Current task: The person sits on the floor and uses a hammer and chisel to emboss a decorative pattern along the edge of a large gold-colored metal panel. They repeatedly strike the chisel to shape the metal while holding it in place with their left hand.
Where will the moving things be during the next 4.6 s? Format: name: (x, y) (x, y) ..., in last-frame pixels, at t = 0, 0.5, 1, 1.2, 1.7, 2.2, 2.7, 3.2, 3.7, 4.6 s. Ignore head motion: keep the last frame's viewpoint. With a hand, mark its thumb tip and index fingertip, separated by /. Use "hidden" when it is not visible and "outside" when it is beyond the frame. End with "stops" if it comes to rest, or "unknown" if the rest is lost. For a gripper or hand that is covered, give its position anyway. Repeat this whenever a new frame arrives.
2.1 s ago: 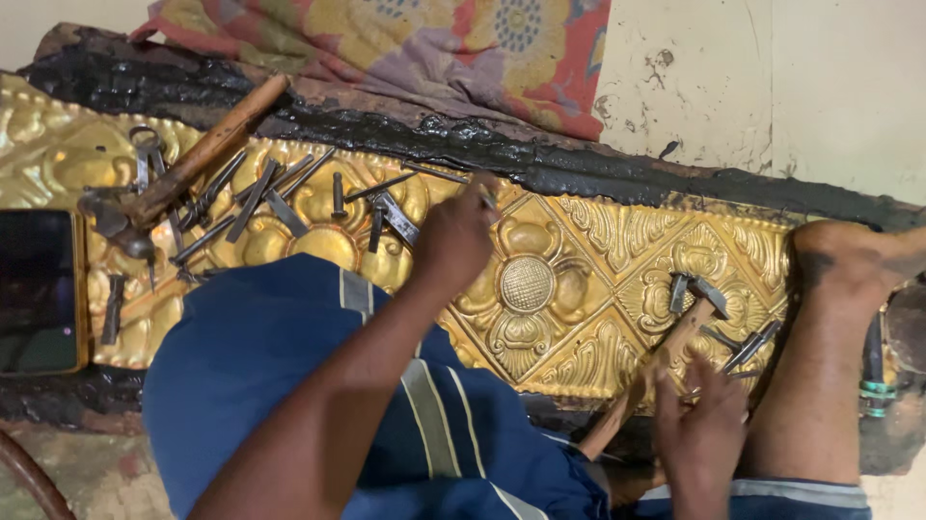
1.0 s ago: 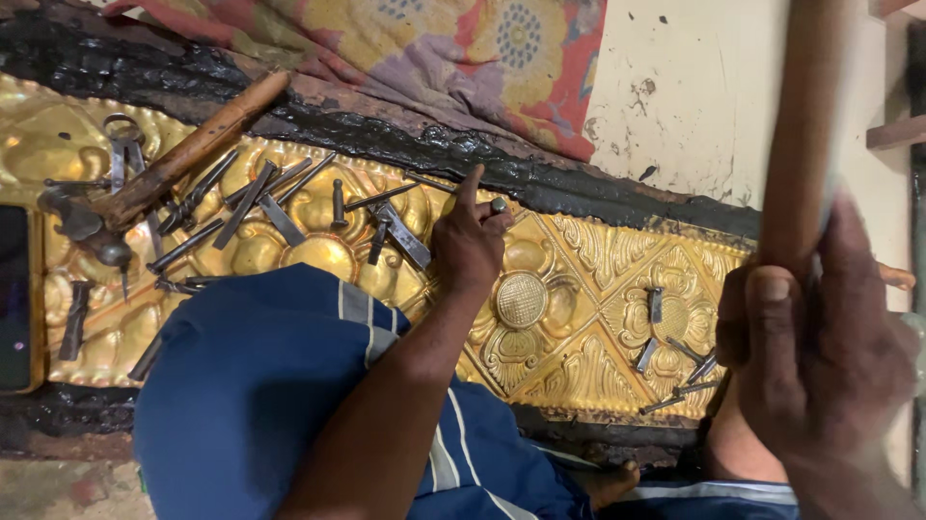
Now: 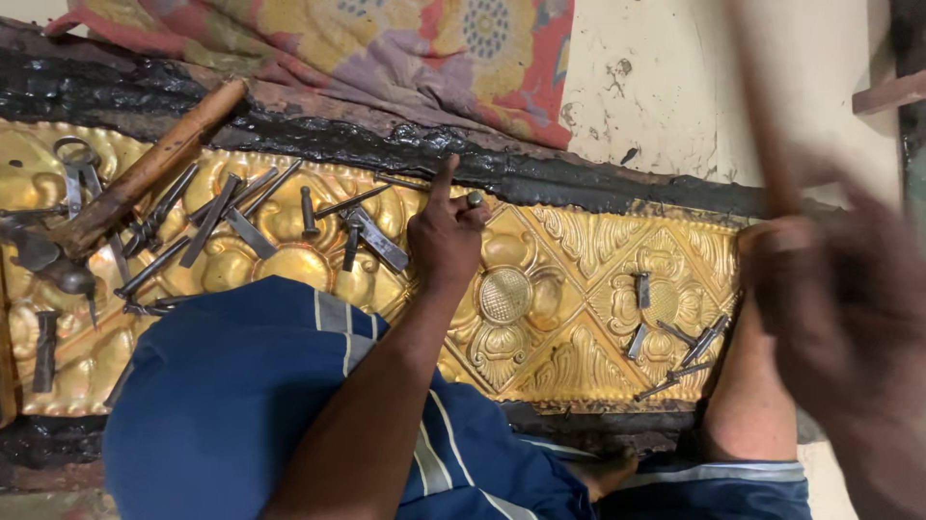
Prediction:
small wooden-handled cross-peen hammer: (760, 101) (846, 91) (686, 160) (652, 244) (609, 258) (699, 210) (648, 149) (870, 172) (709, 153) (579, 258)
round-headed steel chisel punch: (473, 201) (478, 204) (482, 194) (480, 189) (486, 184) (466, 188) (464, 199) (463, 208) (453, 207) (459, 201)
left hand: (484, 209)/(448, 154) (487, 213)/(458, 152) (489, 206)/(466, 147) (487, 204)/(474, 143) (494, 187)/(486, 129) (478, 200)/(459, 149) (472, 208)/(438, 154) (474, 217)/(431, 158) (462, 215)/(413, 152) (467, 215)/(427, 146)
right hand: (743, 250)/(758, 187) (740, 263)/(733, 225) (710, 269)/(706, 255) (661, 282)/(653, 259) (642, 318)/(647, 289) (692, 312)/(706, 259) (669, 311)/(667, 248) (732, 302)/(804, 257) (755, 299)/(775, 241) (623, 295)/(605, 259)

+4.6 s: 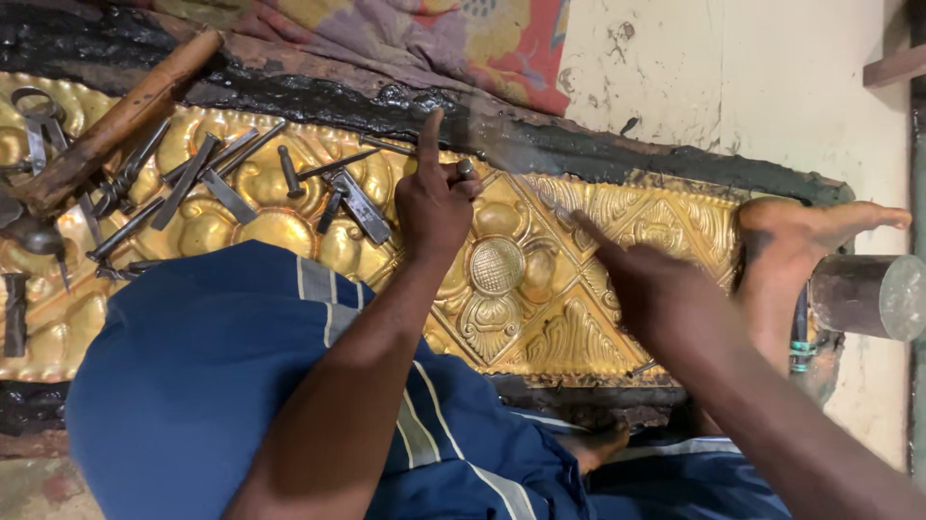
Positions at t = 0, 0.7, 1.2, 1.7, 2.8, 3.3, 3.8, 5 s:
small wooden-handled cross-peen hammer: (586, 228) (657, 245) (671, 230) (685, 214) hidden hidden (593, 249) (646, 222)
round-headed steel chisel punch: (464, 170) (482, 164) (492, 164) (492, 160) (511, 168) (505, 170) (499, 174) (493, 163)
left hand: (472, 186)/(433, 112) (490, 178)/(494, 146) (494, 177)/(500, 113) (495, 173)/(493, 97) (491, 178)/(527, 111) (493, 179)/(529, 116) (488, 180)/(524, 117) (484, 173)/(503, 118)
right hand: (629, 266)/(612, 230) (653, 329)/(682, 277) (764, 263)/(763, 257) (700, 317)/(729, 265) (738, 330)/(718, 313) (638, 329)/(654, 275) (635, 328)/(635, 300) (675, 320)/(686, 272)

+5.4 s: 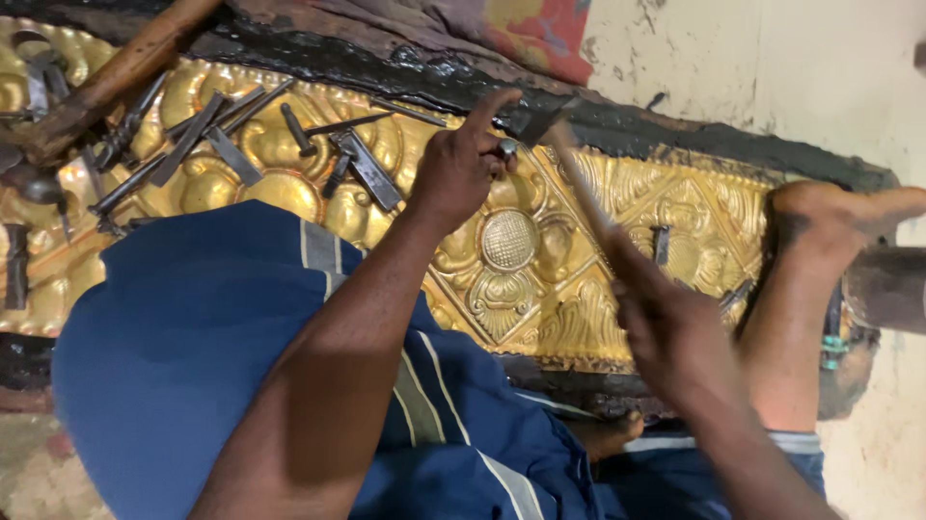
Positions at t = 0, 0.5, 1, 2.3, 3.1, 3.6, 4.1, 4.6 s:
small wooden-handled cross-peen hammer: (598, 217) (713, 164) (633, 207) (633, 230) (690, 226) (730, 223) (620, 237) (660, 264)
round-headed steel chisel punch: (506, 149) (502, 143) (506, 145) (512, 124) (501, 136) (520, 139) (518, 129) (526, 124)
left hand: (500, 152)/(515, 81) (492, 153)/(518, 91) (489, 153)/(523, 92) (520, 137)/(524, 85) (505, 147)/(498, 69) (501, 146)/(530, 83) (510, 127)/(533, 51) (536, 133)/(537, 100)
right hand: (637, 283)/(644, 233) (673, 282)/(705, 221) (641, 303)/(678, 254) (641, 310)/(662, 260) (740, 292)/(773, 250) (628, 303)/(637, 278) (622, 301)/(651, 257) (651, 342)/(668, 304)

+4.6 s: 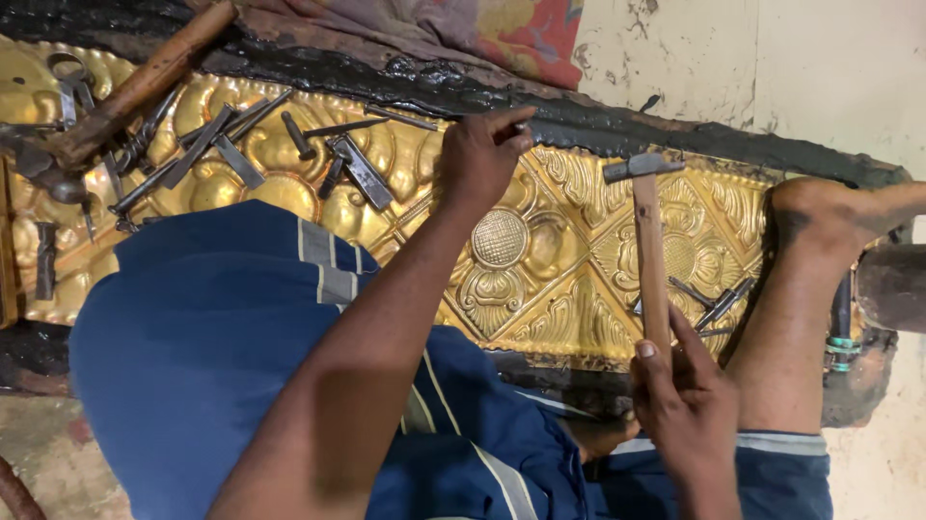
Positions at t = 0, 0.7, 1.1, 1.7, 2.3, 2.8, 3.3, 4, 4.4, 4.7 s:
small wooden-handled cross-peen hammer: (651, 263) hidden hidden hidden hidden hidden (629, 233) (634, 229) (709, 266) (704, 246)
round-headed steel chisel punch: (517, 130) (518, 135) (521, 134) (526, 138) (541, 141) (546, 150) (552, 157) (555, 147) (518, 132) (526, 148)
left hand: (526, 139)/(526, 107) (524, 152)/(504, 89) (528, 148)/(505, 83) (536, 152)/(510, 79) (541, 158)/(540, 85) (546, 160)/(556, 90) (549, 163)/(573, 96) (551, 153)/(572, 91) (514, 147)/(529, 110) (522, 162)/(540, 127)
right hand: (644, 341)/(662, 303) (671, 233)/(699, 185) (649, 225)/(660, 196) (655, 240)/(661, 209) (674, 265)/(681, 250) (685, 336)/(692, 321) (648, 305)/(651, 285) (660, 316)/(659, 309) (682, 341)/(699, 310) (675, 328)/(710, 272)

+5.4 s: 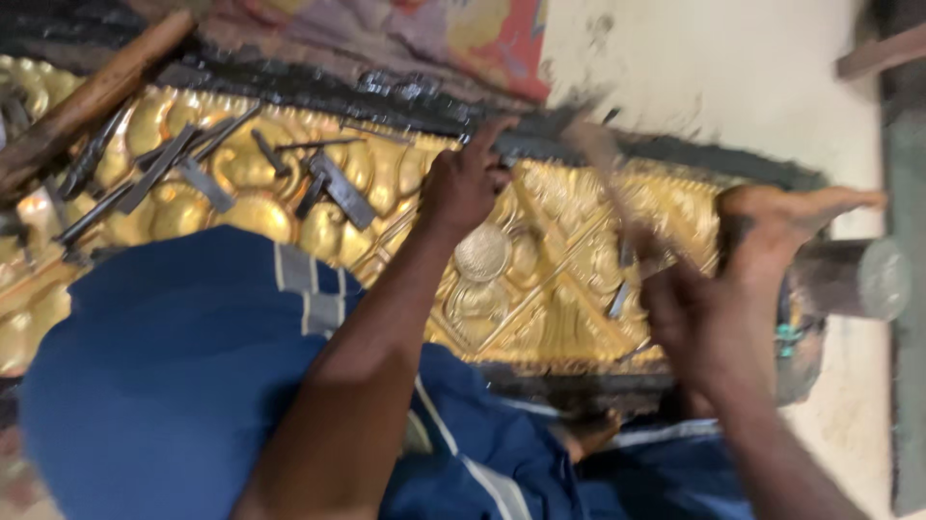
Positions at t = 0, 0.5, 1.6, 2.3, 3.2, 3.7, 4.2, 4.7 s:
small wooden-handled cross-peen hammer: (622, 209) (686, 174) (642, 229) (860, 233) (697, 246) (590, 242) (661, 221) (575, 228)
left hand: (497, 177)/(505, 119) (500, 174)/(508, 115) (502, 160)/(503, 105) (490, 179)/(512, 138) (496, 183)/(512, 129) (494, 171)/(503, 112) (500, 178)/(513, 148) (491, 171)/(487, 118)
right hand: (654, 275)/(664, 256) (695, 296)/(686, 269) (651, 302)/(668, 261) (779, 298)/(759, 293) (626, 296)/(611, 281) (618, 324)/(634, 276) (678, 311)/(705, 258) (612, 303)/(617, 247)

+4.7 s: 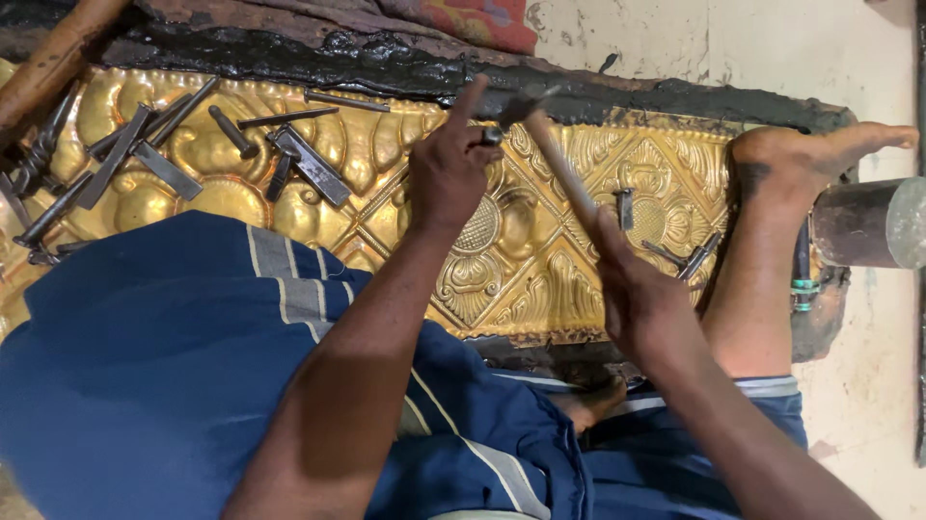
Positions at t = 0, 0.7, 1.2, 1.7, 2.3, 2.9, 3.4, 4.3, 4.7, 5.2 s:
small wooden-handled cross-peen hammer: (576, 195) (639, 169) (627, 177) hidden hidden (596, 207) (706, 191) (690, 261) (599, 286) (607, 290)
round-headed steel chisel punch: (491, 137) (485, 122) (478, 115) (492, 131) (500, 124) (509, 136) (519, 121) (421, 13) hidden hidden
left hand: (486, 138)/(478, 79) (486, 137)/(470, 71) (477, 128)/(479, 99) (484, 144)/(481, 82) (491, 140)/(492, 75) (505, 135)/(518, 68) (514, 134)/(536, 71) (439, 36)/outside (380, 186)/(396, 175) (219, 190)/(227, 178)
right hand: (617, 274)/(621, 214) (671, 271)/(677, 222) (635, 269)/(655, 221) (663, 253)/(688, 188) (668, 275)/(682, 231) (632, 280)/(640, 242) (675, 275)/(689, 245) (633, 330)/(655, 304) (587, 343)/(580, 327) (580, 331)/(572, 315)

